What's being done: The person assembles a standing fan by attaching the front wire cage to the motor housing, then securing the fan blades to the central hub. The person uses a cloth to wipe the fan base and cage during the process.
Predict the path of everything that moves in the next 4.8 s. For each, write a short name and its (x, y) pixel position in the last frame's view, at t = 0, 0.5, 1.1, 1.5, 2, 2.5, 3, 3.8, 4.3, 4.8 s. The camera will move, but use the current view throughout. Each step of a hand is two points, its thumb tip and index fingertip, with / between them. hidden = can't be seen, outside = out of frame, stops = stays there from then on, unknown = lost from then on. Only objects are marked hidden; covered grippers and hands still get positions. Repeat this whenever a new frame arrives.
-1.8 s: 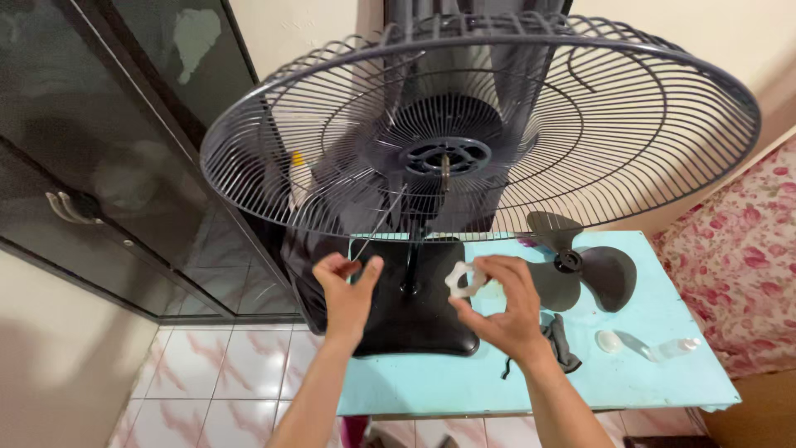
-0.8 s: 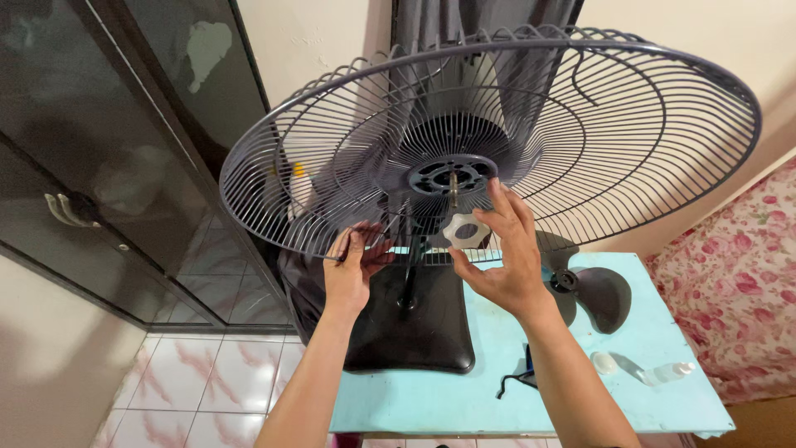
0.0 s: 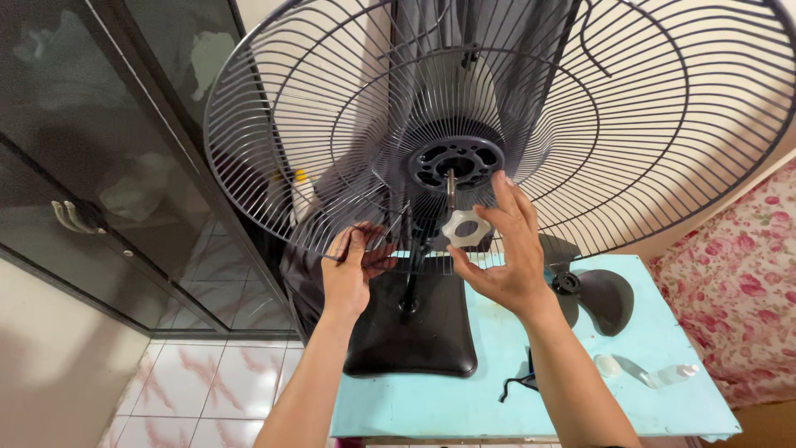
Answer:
white plastic locking nut: (465, 228) (464, 222) (463, 220) (464, 217) (471, 239) (459, 175) stops
right hand: (456, 244)/(481, 209) (453, 239)/(479, 202) (452, 236)/(477, 200) (453, 235)/(478, 199) (452, 242)/(491, 220) (445, 189)/(477, 160) (454, 189)/(464, 161) (440, 184)/(471, 161) (454, 192)/(465, 166) (450, 187)/(469, 165)

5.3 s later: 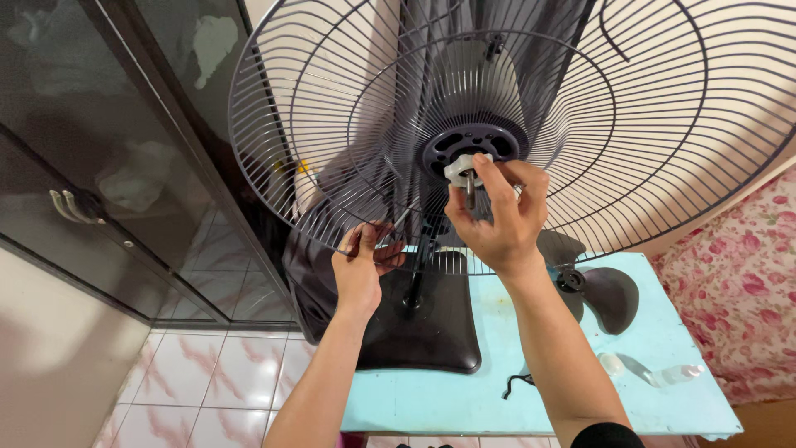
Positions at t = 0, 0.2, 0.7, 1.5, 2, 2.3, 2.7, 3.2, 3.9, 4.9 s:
right hand: (464, 181)/(482, 157) (465, 185)/(479, 159) (454, 178)/(477, 152) (445, 178)/(489, 169) (453, 174)/(493, 163) (458, 175)/(480, 153) (474, 175)/(470, 149) (465, 179)/(469, 152) (467, 178)/(482, 149) (439, 178)/(488, 160)

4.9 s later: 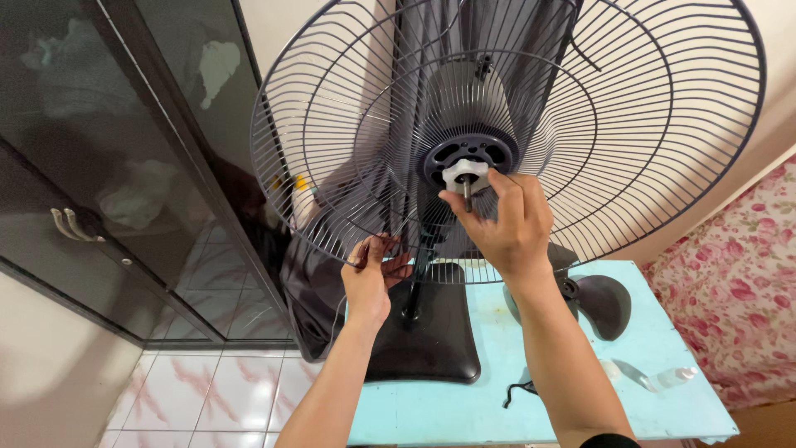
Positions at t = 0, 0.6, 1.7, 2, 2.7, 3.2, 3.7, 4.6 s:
right hand: (446, 190)/(492, 172) (450, 188)/(476, 169) (453, 183)/(492, 163) (440, 195)/(489, 191) (444, 207)/(488, 185) (446, 209)/(480, 188) (453, 201)/(492, 172) (462, 199)/(490, 170)

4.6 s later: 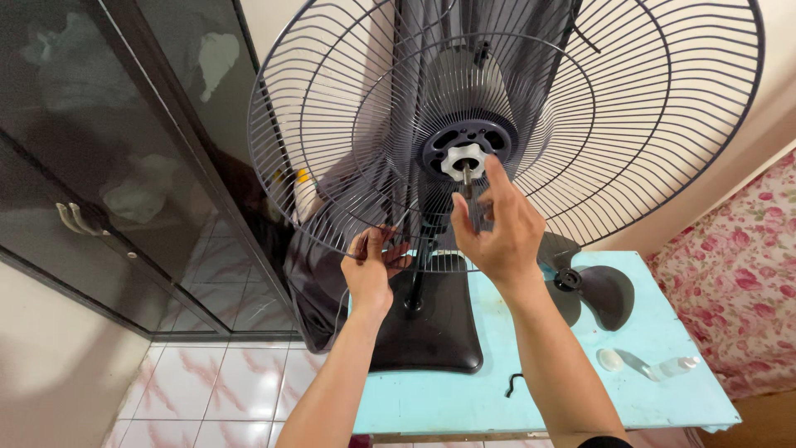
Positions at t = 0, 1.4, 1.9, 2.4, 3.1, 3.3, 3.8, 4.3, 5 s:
right hand: (459, 193)/(488, 163) (461, 197)/(484, 184) (467, 195)/(488, 174) (463, 173)/(490, 146) (442, 166)/(491, 177) (447, 168)/(502, 156) (449, 155)/(487, 184) (443, 163)/(493, 188) (440, 165)/(492, 180)

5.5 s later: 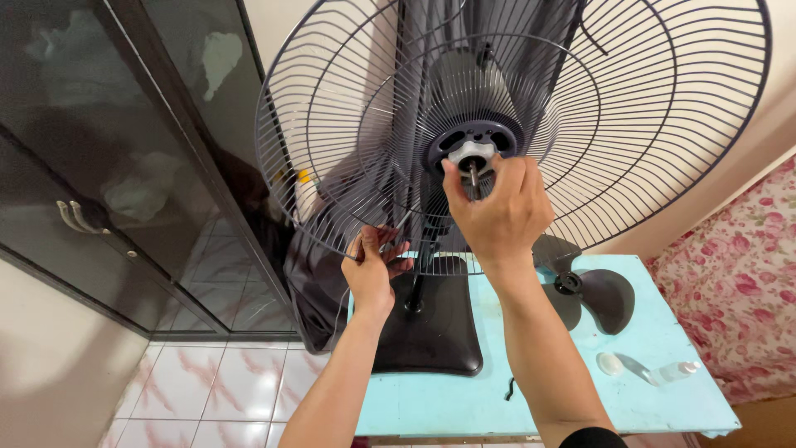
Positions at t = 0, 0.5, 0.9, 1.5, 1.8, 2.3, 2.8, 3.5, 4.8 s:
right hand: (448, 158)/(494, 166) (454, 152)/(491, 179) (452, 169)/(502, 146) (446, 158)/(494, 159) (450, 152)/(486, 184) (459, 173)/(495, 145) (438, 168)/(489, 188) (441, 164)/(490, 185) (434, 173)/(492, 180)

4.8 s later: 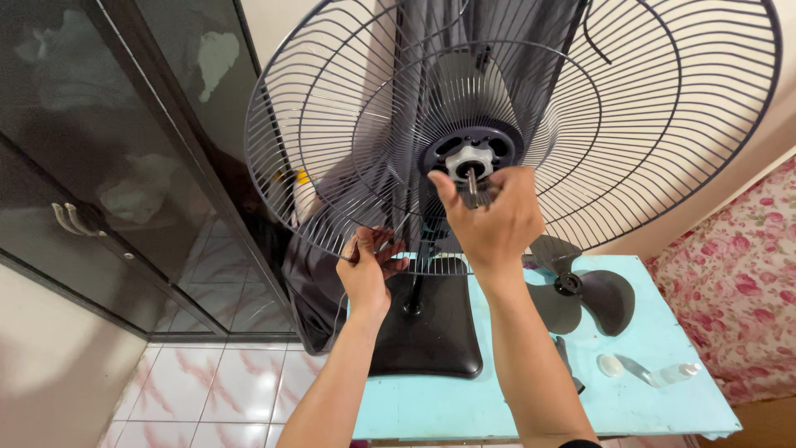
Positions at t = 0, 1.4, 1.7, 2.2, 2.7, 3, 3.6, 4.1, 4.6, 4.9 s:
left hand: (360, 227)/(380, 230) (362, 228)/(383, 232) (363, 228)/(383, 231) (363, 229)/(385, 232) (364, 230)/(385, 233) (364, 230)/(384, 234) (367, 232)/(387, 234) (368, 232)/(387, 236) (368, 233)/(387, 236) (379, 236)/(385, 233)
right hand: (435, 176)/(493, 183) (448, 167)/(494, 173) (444, 161)/(488, 185) (458, 168)/(497, 159) (451, 163)/(499, 180) (450, 163)/(503, 185) (454, 159)/(498, 189) (456, 156)/(495, 192) (453, 160)/(497, 195) (444, 188)/(500, 196)

